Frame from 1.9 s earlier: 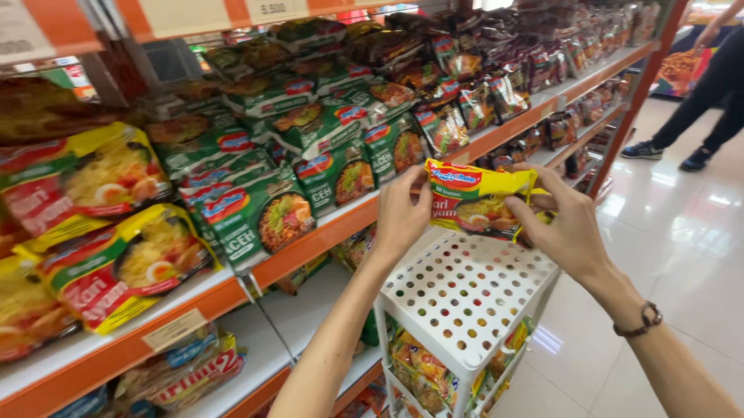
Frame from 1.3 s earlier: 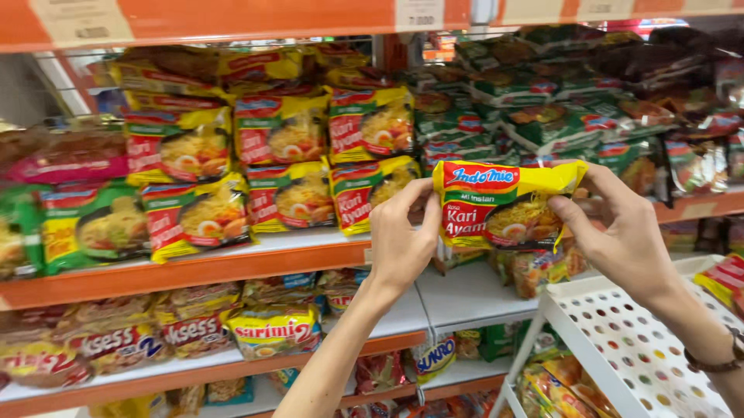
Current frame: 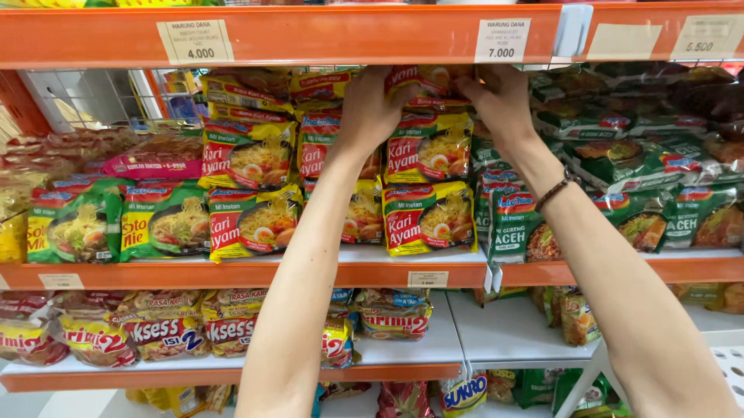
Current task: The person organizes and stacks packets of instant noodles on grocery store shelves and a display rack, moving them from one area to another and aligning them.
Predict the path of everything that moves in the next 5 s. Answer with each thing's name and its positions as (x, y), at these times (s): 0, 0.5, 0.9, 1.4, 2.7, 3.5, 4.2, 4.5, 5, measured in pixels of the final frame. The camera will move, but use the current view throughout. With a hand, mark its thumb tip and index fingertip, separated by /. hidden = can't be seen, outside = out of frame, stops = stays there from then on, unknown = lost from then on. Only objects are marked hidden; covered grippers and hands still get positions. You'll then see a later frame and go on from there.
yellow Indomie Kari Ayam noodle packet: (428, 84) (423, 88) (442, 92) (417, 94) stops
yellow Indomie Kari Ayam noodle packet: outside outside outside outside outside outside outside (686, 290) (500, 216)
left hand: (422, 81)/(417, 75) (412, 99)/(386, 100) (428, 89)/(420, 61) (525, 153)/(528, 152) outside outside outside (615, 275)/(623, 256) (427, 217)/(431, 207)
right hand: (459, 79)/(455, 71) (442, 91)/(437, 99) (474, 101)/(456, 93) (567, 176)/(549, 174) outside outside outside outside (551, 217)/(533, 194)

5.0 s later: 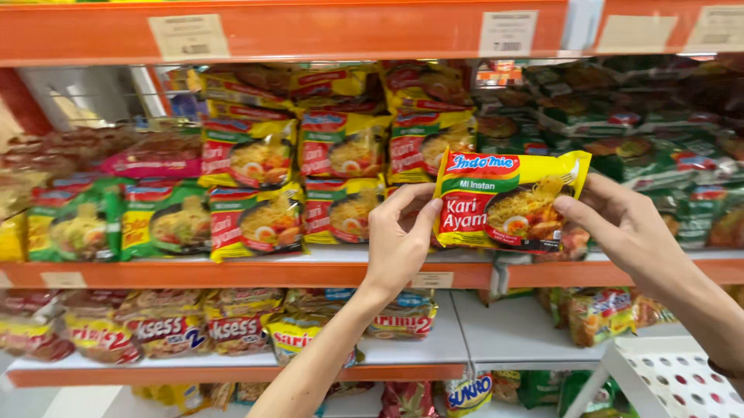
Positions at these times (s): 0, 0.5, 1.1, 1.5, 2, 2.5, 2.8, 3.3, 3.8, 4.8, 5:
yellow Indomie Kari Ayam noodle packet: (509, 202) (446, 196) (478, 198) (377, 182) (200, 131) (193, 90) (161, 91) (157, 118) (178, 120) (163, 88) (179, 112)
left hand: (438, 202)/(442, 192) (378, 198)/(382, 187) (406, 200)/(409, 190) (316, 191)/(321, 180) (149, 141)/(151, 126) (175, 103)/(159, 73) (145, 101)/(125, 71) (132, 110)/(144, 106) (171, 114)/(184, 113) (167, 102)/(154, 78) (186, 120)/(182, 102)
right hand: (560, 202)/(542, 180) (497, 192)/(486, 178) (531, 199)/(516, 180) (430, 178)/(417, 161) (248, 123)/(247, 126) (231, 81)/(238, 92) (199, 83)/(207, 52) (169, 128)/(186, 128) (274, 305)/(266, 279) (439, 379)/(442, 354) (425, 382)/(427, 353)

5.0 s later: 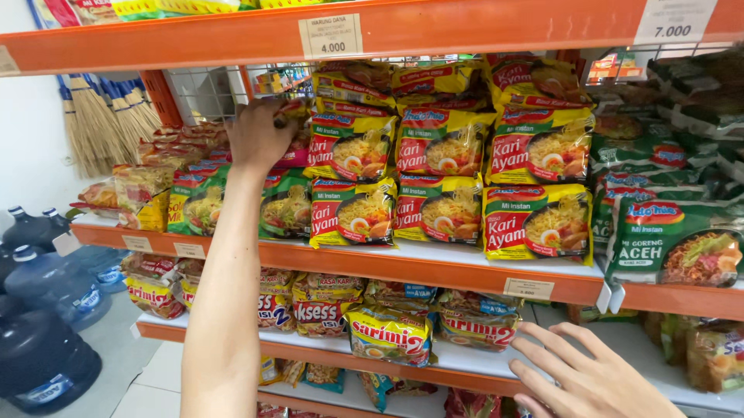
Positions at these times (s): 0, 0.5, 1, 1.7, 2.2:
yellow Indomie Kari Ayam noodle packet: (288, 113) (284, 125) (270, 126) hidden hidden
left hand: (292, 119)/(289, 104) (292, 129)/(287, 112) (382, 196)/(389, 191) outside outside
right hand: (513, 397)/(516, 368) (533, 416)/(535, 379) outside/(581, 390) outside outside

